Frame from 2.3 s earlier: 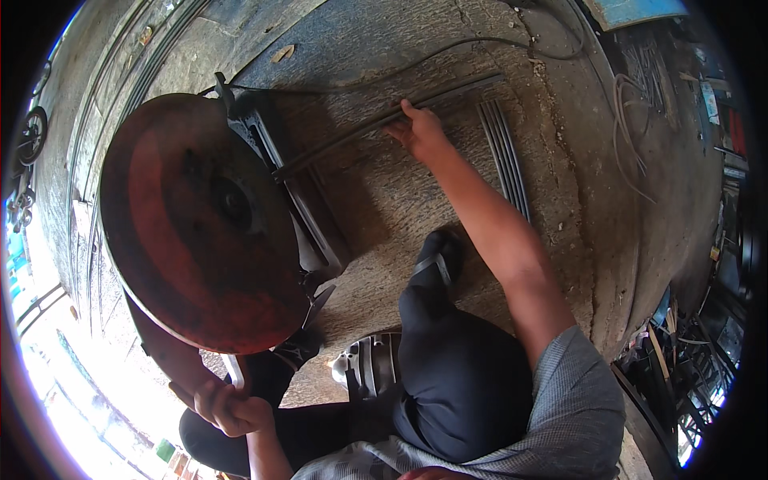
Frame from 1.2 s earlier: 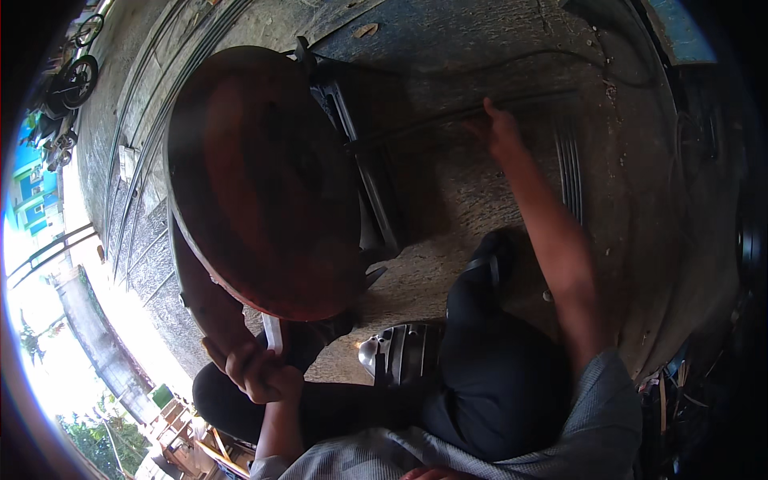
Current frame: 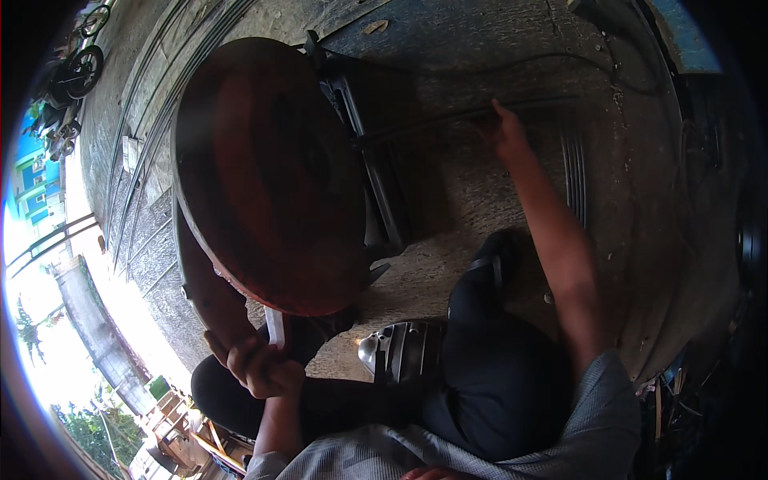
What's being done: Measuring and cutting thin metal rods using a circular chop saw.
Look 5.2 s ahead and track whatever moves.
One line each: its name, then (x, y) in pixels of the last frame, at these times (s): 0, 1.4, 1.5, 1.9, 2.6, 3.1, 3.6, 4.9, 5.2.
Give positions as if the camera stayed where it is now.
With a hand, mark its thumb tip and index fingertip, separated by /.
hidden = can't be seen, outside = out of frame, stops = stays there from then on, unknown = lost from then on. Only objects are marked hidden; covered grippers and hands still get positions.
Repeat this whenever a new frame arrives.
red circular chop saw: (264, 187) (266, 187) (259, 189) (264, 187) (250, 212) (253, 236) (231, 252) (235, 248) (219, 256)
thin metal rod: (470, 114) (463, 115) (462, 106) (464, 96) (473, 85) stops
saw vise crank handle: (378, 272) (378, 272) (378, 272) (378, 272) (378, 272) (374, 265) (374, 263) (400, 259) (379, 262)
left hand: (265, 361)/(265, 347) (267, 357)/(265, 346) (265, 362)/(264, 350) (271, 360)/(269, 350) (268, 336)/(274, 324) (275, 329)/(277, 319) (273, 335)/(273, 325) (297, 328)/(290, 324) (282, 331)/(275, 326)
right hand: (493, 99)/(484, 99) (468, 116)/(478, 105) (442, 109)/(441, 95) (446, 109)/(445, 104) (437, 192)/(443, 187) (359, 266)/(380, 261) (406, 254)/(387, 248) (394, 255)/(389, 252) (387, 252)/(376, 250)

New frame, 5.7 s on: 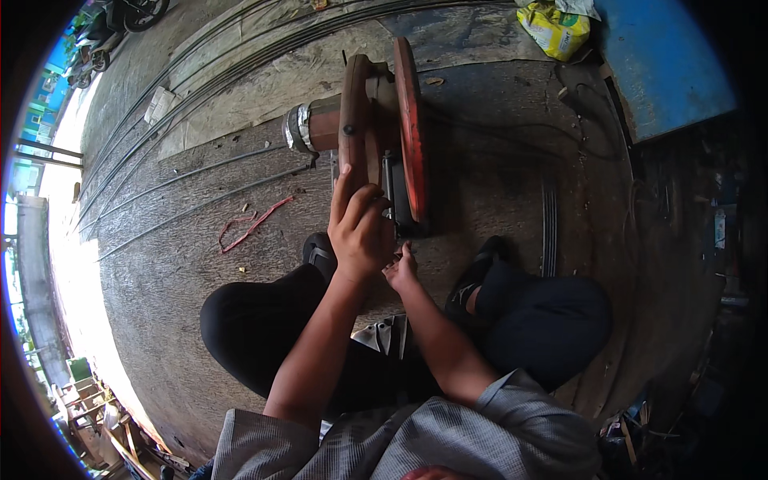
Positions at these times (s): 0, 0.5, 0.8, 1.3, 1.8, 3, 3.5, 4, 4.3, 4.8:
red circular chop saw: (378, 130) (384, 129) (382, 128) (372, 131) (370, 109) (377, 88) (398, 90) (390, 116) (396, 127) (398, 134)
saw vise crank handle: (397, 250) (395, 252) (391, 250) (390, 248) (398, 247) (393, 265) hidden hidden hidden hidden
left hand: (377, 215)/(386, 201) (371, 215)/(383, 200) (371, 214)/(380, 199) (362, 179)/(337, 148) (372, 93)/(349, 89) (358, 26)/(366, 41) (345, 70)/(348, 77) (321, 141)/(325, 138) (334, 153)/(337, 149) (345, 167)/(346, 158)
right hand: (410, 241)/(392, 244) (411, 250)/(394, 246) (412, 245)/(395, 243) (413, 241)/(397, 243) (417, 241)/(401, 237) (380, 52)/(405, 15) (381, 79)/(418, 46) (390, 139)/(415, 101) (390, 158)/(412, 119) (391, 167)/(410, 132)

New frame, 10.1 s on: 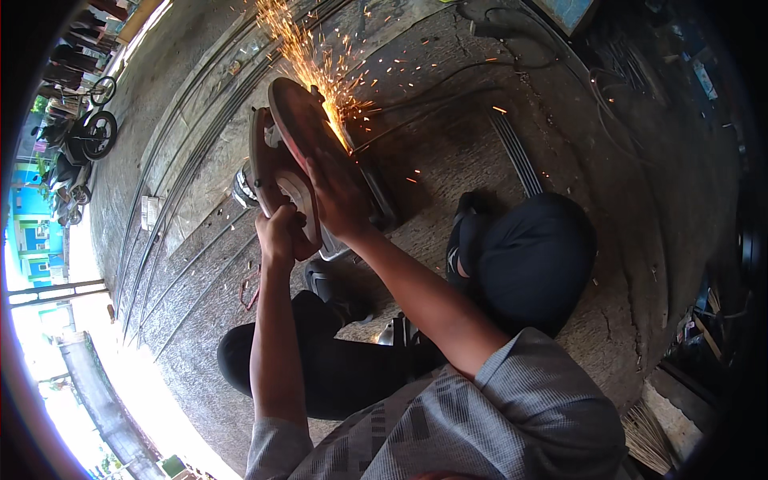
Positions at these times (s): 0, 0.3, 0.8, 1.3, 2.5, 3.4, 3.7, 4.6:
red circular chop saw: (306, 156) (306, 158) (306, 159) (307, 158) (308, 160) (310, 162) (313, 161) (277, 127)
left hand: (289, 208)/(292, 203) (288, 207)/(292, 206) (287, 208)/(293, 206) (288, 207)/(292, 205) (288, 208)/(290, 207) (289, 211)/(291, 205) (289, 212)/(291, 206) (226, 154)/(237, 152)

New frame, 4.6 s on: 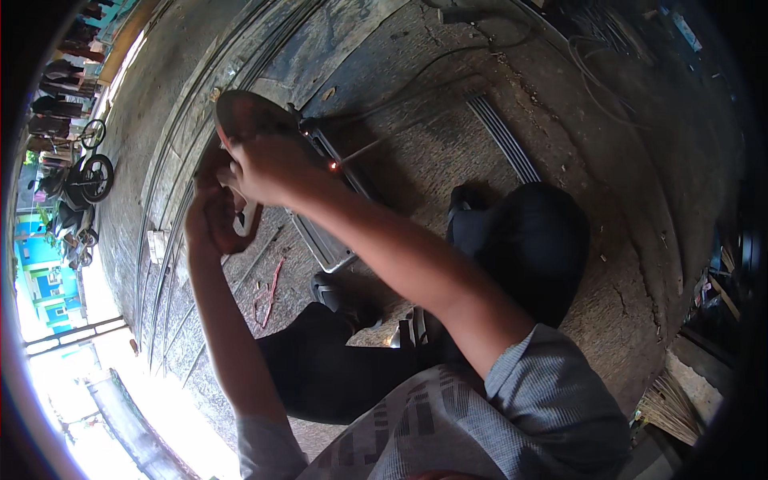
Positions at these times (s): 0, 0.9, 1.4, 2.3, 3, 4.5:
red circular chop saw: (254, 156) (252, 158) (251, 159) (252, 159) (254, 165) (258, 184)
thin metal rod: (398, 130) (398, 130) (398, 130) (398, 130) (388, 132) (417, 168)
left hand: (213, 189)/(223, 185) (193, 170)/(204, 169) (197, 167)/(207, 164) (193, 171)/(204, 170) (199, 190)/(213, 191) (214, 248)/(212, 250)
right hand: (237, 166)/(235, 148) (365, 259)/(373, 249) (382, 253)/(383, 253) (384, 252)/(380, 255) (386, 134)/(380, 132) (430, 180)/(425, 186)

